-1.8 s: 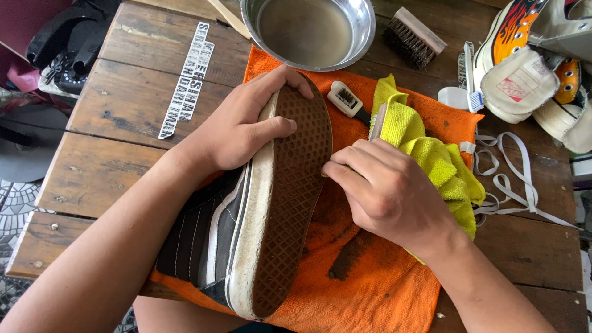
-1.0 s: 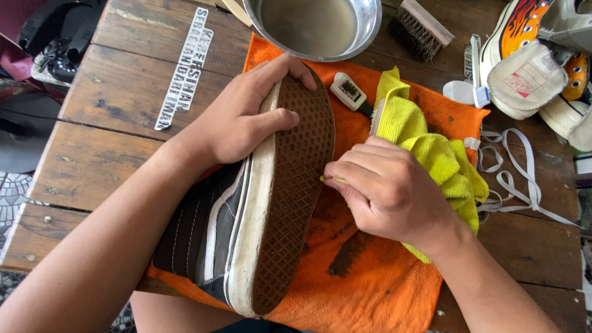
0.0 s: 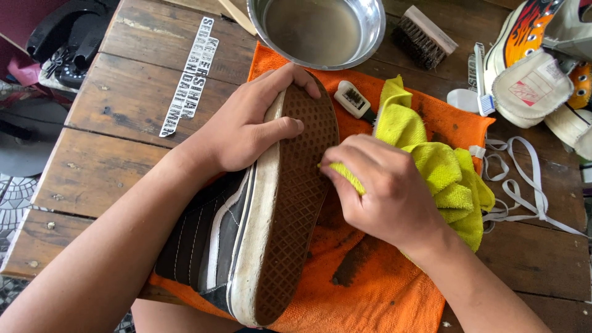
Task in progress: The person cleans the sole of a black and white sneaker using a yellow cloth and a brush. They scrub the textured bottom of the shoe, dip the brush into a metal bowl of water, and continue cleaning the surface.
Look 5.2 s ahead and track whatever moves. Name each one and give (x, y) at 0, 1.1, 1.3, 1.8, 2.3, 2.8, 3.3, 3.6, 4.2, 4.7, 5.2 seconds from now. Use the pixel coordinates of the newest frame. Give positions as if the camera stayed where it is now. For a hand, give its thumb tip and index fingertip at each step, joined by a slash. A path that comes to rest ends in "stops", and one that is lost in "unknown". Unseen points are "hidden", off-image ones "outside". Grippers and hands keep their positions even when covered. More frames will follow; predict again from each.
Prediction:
yellow cloth: (440, 170) (437, 170) (439, 170) (427, 166) (424, 163) (416, 162) (423, 158) (419, 162) (412, 162) (411, 164) (437, 173)
right hand: (328, 158)/(330, 162) (333, 176)/(336, 184) (341, 169)/(341, 176) (325, 193)/(329, 200) (321, 202)/(322, 204) (320, 209)/(319, 208) (333, 193)/(332, 196) (326, 198)/(324, 200) (330, 196)/(323, 201) (331, 197)/(331, 206) (451, 121)/(456, 116)

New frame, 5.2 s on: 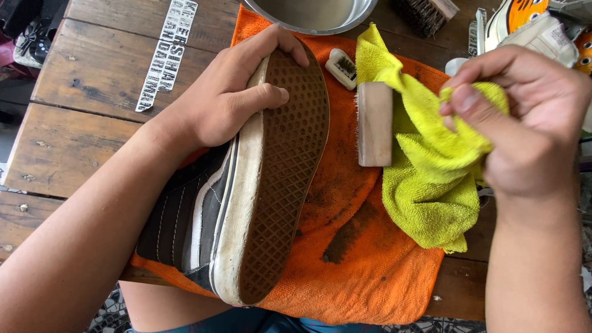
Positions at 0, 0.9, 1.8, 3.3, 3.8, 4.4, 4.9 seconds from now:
yellow cloth: (433, 146) (421, 152) (459, 140) stops
thin metal hook pick: hidden hidden hidden (397, 165) (413, 158) (337, 200) (336, 197)
right hand: (450, 89)/(455, 84) (304, 204)/(304, 204) (482, 100)/(457, 93) (408, 171)/(404, 167) (412, 164)/(415, 155) (339, 195)/(339, 196) (339, 194)/(339, 196)

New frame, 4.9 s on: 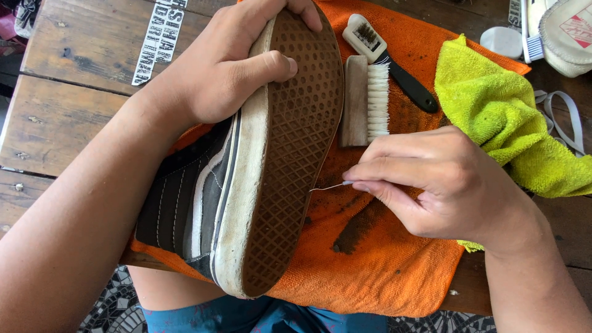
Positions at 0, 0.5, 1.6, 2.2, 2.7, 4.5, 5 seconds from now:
thin metal hook pick: (350, 182) (350, 190) (349, 188) (349, 190) (350, 189) (341, 206) (342, 203)
right hand: (353, 180)/(353, 181) (352, 186)/(354, 189) (350, 187)/(352, 187) (352, 187)/(353, 189) (352, 188)/(353, 189) (340, 201)/(342, 202) (341, 198)/(345, 201)

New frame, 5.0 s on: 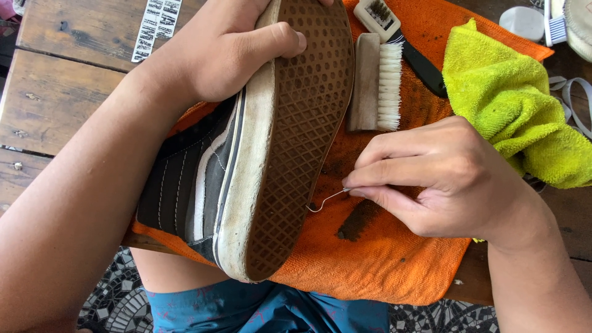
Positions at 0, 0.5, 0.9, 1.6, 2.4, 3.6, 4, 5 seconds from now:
wooden brush with white bristles: (375, 83) (375, 83) (375, 83) (433, 25) outside outside outside outside
thin metal hook pick: (348, 190) (356, 186) (471, 85) (464, 86) (455, 87) stops
right hand: (347, 185)/(351, 187) (352, 184)/(358, 183) (451, 85)/(452, 63) (399, 110)/outside outside outside outside outside

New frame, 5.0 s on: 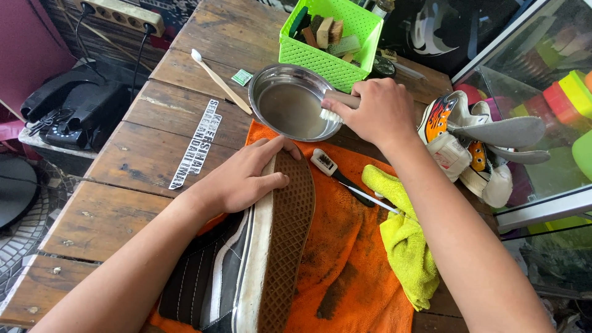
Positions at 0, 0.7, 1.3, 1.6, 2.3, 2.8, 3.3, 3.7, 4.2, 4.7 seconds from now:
wooden brush with white bristles: (339, 105) (351, 118) (347, 201) (344, 269) (325, 294) (328, 263) (327, 259) (316, 307) (314, 300) (317, 278)
right hand: (330, 105)/(356, 110) (356, 129)/(364, 119) unknown

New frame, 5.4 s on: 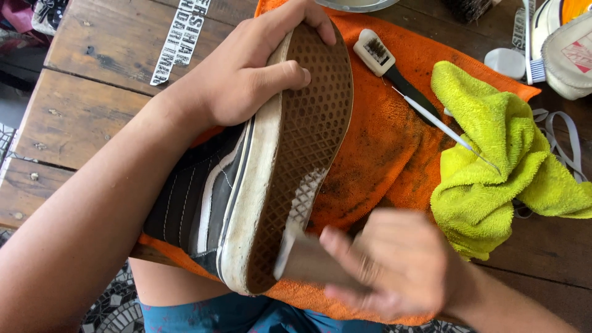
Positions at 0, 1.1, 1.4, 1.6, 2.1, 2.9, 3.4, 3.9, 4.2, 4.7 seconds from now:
wooden brush with white bristles: (319, 261) (341, 181) (329, 194) (338, 178) (338, 176) (344, 181) (311, 246) (302, 274) (300, 260) (297, 283)
right hand: (329, 270)/(333, 215) (338, 229)/(344, 179) (335, 231)/(346, 175) (333, 226)/(341, 176) (336, 223)/(344, 175) (342, 227)/(352, 174) (322, 266)/(331, 208) (311, 286)/(319, 221) (314, 274)/(322, 213) (311, 286)/(310, 249)

